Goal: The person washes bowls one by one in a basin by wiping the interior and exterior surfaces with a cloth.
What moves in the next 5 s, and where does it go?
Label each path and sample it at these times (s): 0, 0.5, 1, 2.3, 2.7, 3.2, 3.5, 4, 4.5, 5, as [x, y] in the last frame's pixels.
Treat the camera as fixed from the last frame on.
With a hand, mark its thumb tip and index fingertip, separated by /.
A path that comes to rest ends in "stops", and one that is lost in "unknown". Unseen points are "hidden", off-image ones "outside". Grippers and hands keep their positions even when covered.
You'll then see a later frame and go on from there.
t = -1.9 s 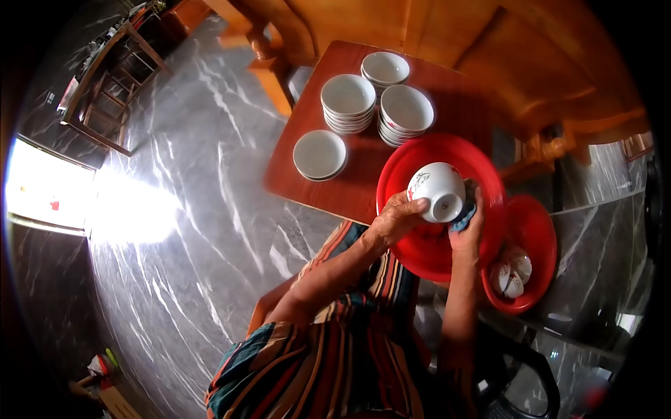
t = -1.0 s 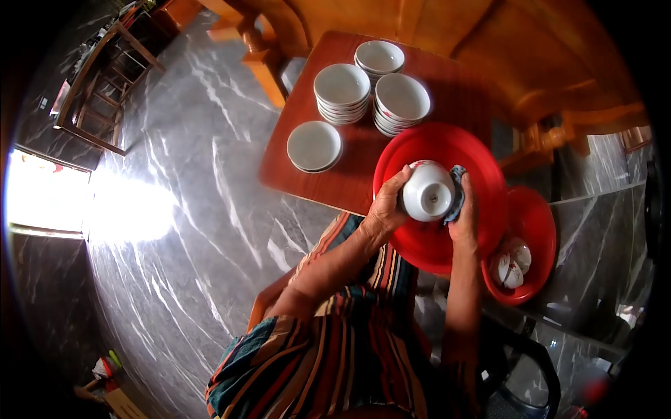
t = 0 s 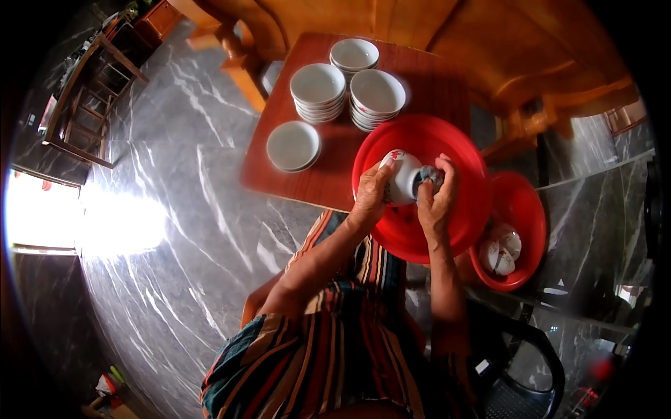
white floral bowl: [402, 177] [401, 180] [410, 185] [294, 138] [297, 140] stops
white floral bowl: [377, 93] [377, 93] [377, 93] [377, 93] [377, 93] [377, 93] [380, 93] [380, 81] [421, 155] [413, 183]
blue dishcloth: [428, 179] [423, 187] [429, 188] [422, 192] [422, 190] [426, 190] [424, 190] [423, 190] [453, 184] [427, 162]
left hand: [390, 160]/[402, 164] [390, 161]/[401, 165] [404, 173]/[410, 183] [309, 149]/[304, 153] [313, 157]/[311, 155] [370, 96]/[355, 91] [363, 90]/[352, 85] [361, 69]/[349, 65] [402, 159]/[402, 149] [407, 170]/[399, 158]
right hand: [432, 182]/[439, 161] [427, 189]/[428, 179] [443, 169]/[433, 158] [437, 173]/[431, 172] [438, 173]/[432, 171] [442, 172]/[434, 171] [440, 173]/[433, 173] [440, 171]/[433, 171] [477, 176]/[469, 172] [434, 157]/[439, 147]

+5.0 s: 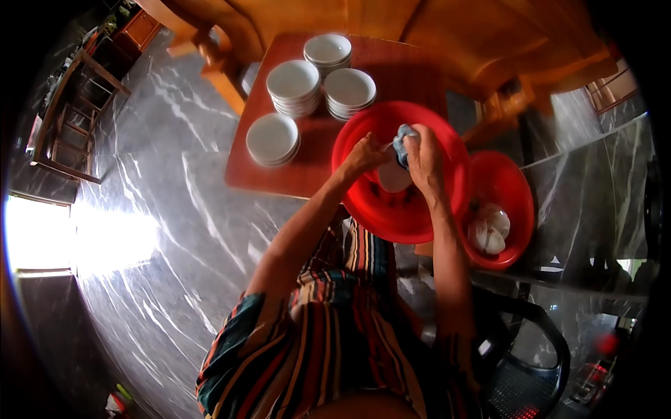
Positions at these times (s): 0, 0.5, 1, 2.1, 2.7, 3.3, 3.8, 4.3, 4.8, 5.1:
white floral bowl: [393, 169] [397, 163] [390, 129] [397, 166] [397, 137] [397, 173] [409, 146] [404, 158] [397, 182] [401, 168]
blue dishcloth: [403, 144] [406, 146] [397, 152] [407, 148] [403, 158] [406, 155] [423, 152] [418, 148] [402, 158] [411, 151]
left hand: [386, 155]/[377, 145] [386, 156]/[383, 145] [378, 141]/[367, 121] [388, 156]/[386, 149] [383, 147]/[375, 126] [390, 164]/[392, 149] [410, 171]/[397, 124] [396, 159]/[399, 131] [397, 162]/[403, 157] [395, 160]/[400, 145]
right hand: [409, 138]/[414, 129] [405, 152]/[416, 138] [404, 157]/[403, 156] [409, 150]/[416, 132] [401, 162]/[403, 155] [412, 153]/[414, 140] [421, 147]/[428, 141] [414, 148]/[422, 139] [405, 153]/[407, 141] [408, 152]/[413, 146]

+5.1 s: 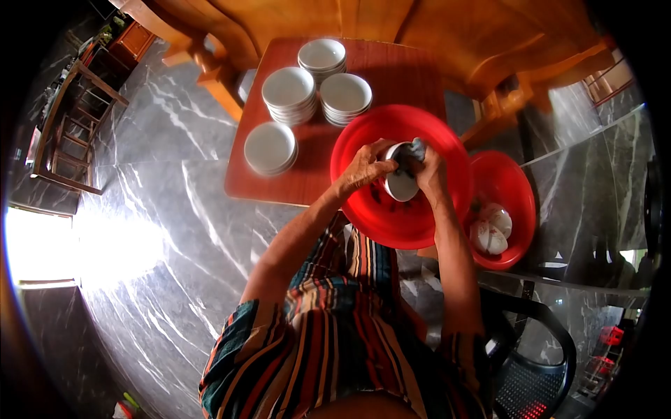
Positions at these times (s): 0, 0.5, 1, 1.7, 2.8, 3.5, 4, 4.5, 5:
white floral bowl: [401, 173] [396, 152] [397, 177] [398, 175] [392, 184] [392, 143] [398, 165] [394, 185] [394, 150]
blue dishcloth: [410, 155] [404, 167] [404, 161] [409, 162] [404, 163] [405, 162] [410, 157] [395, 162] [403, 166]
left hand: [394, 166]/[399, 150] [389, 156]/[384, 138] [387, 162]/[389, 159] [388, 168]/[390, 155] [393, 175]/[395, 159] [392, 160]/[384, 131] [390, 162]/[388, 142] [390, 170]/[392, 162] [386, 157]/[384, 139]
right hand: [407, 156]/[412, 150] [405, 166]/[408, 164] [415, 162]/[418, 143] [408, 161]/[415, 153] [407, 165]/[407, 155] [407, 157]/[409, 152] [407, 161]/[414, 150] [404, 164]/[396, 149] [404, 166]/[405, 157]

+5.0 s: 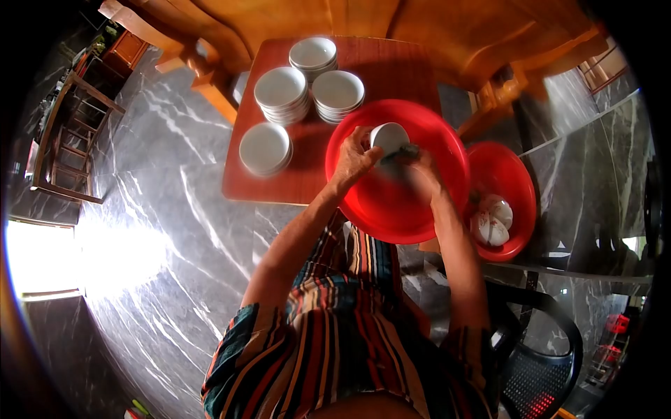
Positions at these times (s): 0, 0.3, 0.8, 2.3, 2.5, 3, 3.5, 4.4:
white floral bowl: [389, 145] [387, 146] [389, 176] [391, 172] [389, 180] [392, 170] [383, 143] [386, 179]
left hand: [380, 152]/[377, 134] [376, 147]/[371, 129] [385, 160]/[388, 148] [382, 165]/[388, 145] [383, 169]/[389, 153] [385, 170]/[388, 146] [375, 153]/[369, 129] [382, 170]/[383, 153]

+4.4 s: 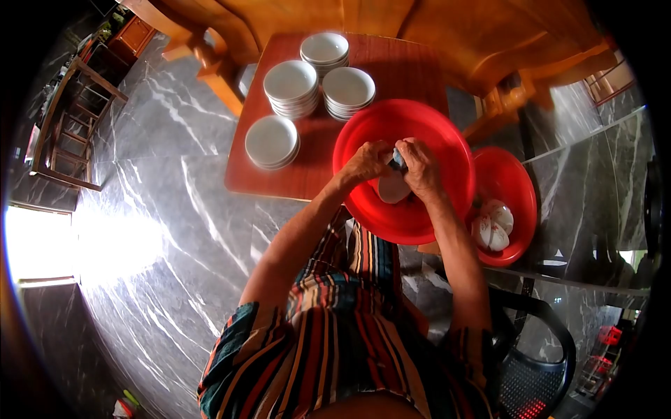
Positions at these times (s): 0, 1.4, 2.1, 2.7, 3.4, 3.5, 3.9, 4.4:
white floral bowl: [393, 178] [398, 164] [393, 177] [394, 143] [394, 179] [393, 179] [403, 153] [398, 162]
blue dishcloth: [398, 159] [411, 153] [400, 156] [405, 167] [401, 158] [403, 158] [419, 158] [410, 155]
left hand: [389, 170]/[391, 152] [390, 160]/[395, 140] [391, 170]/[394, 154] [385, 154]/[381, 129] [390, 173]/[395, 154] [393, 174]/[397, 155] [397, 163]/[389, 144] [388, 162]/[391, 139]
right hand: [408, 156]/[404, 146] [414, 153]/[418, 144] [408, 158]/[406, 148] [401, 160]/[401, 157] [406, 156]/[407, 149] [407, 157]/[407, 150] [423, 146]/[419, 151] [409, 157]/[416, 148]

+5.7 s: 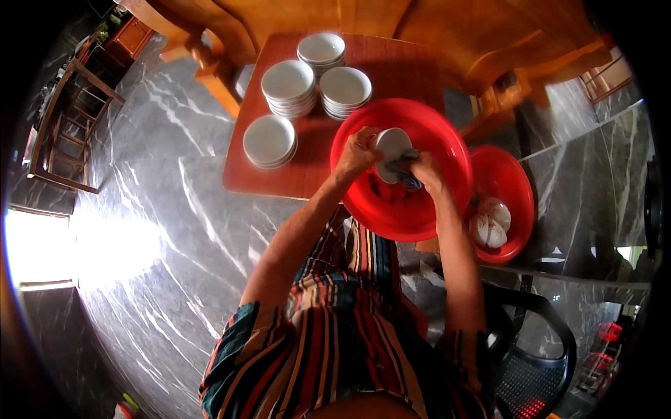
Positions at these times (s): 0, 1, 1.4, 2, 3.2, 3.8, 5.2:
white floral bowl: [393, 154] [390, 171] [399, 141] [396, 159] [395, 160] [388, 155] [386, 153]
blue dishcloth: [406, 168] [405, 153] [411, 161] [408, 155] [405, 160] [405, 154] [399, 170]
left hand: [382, 156]/[383, 134] [386, 159]/[385, 143] [394, 156]/[382, 134] [386, 156]/[387, 140] [388, 159]/[391, 139] [383, 153]/[382, 133] [374, 144]/[375, 132]

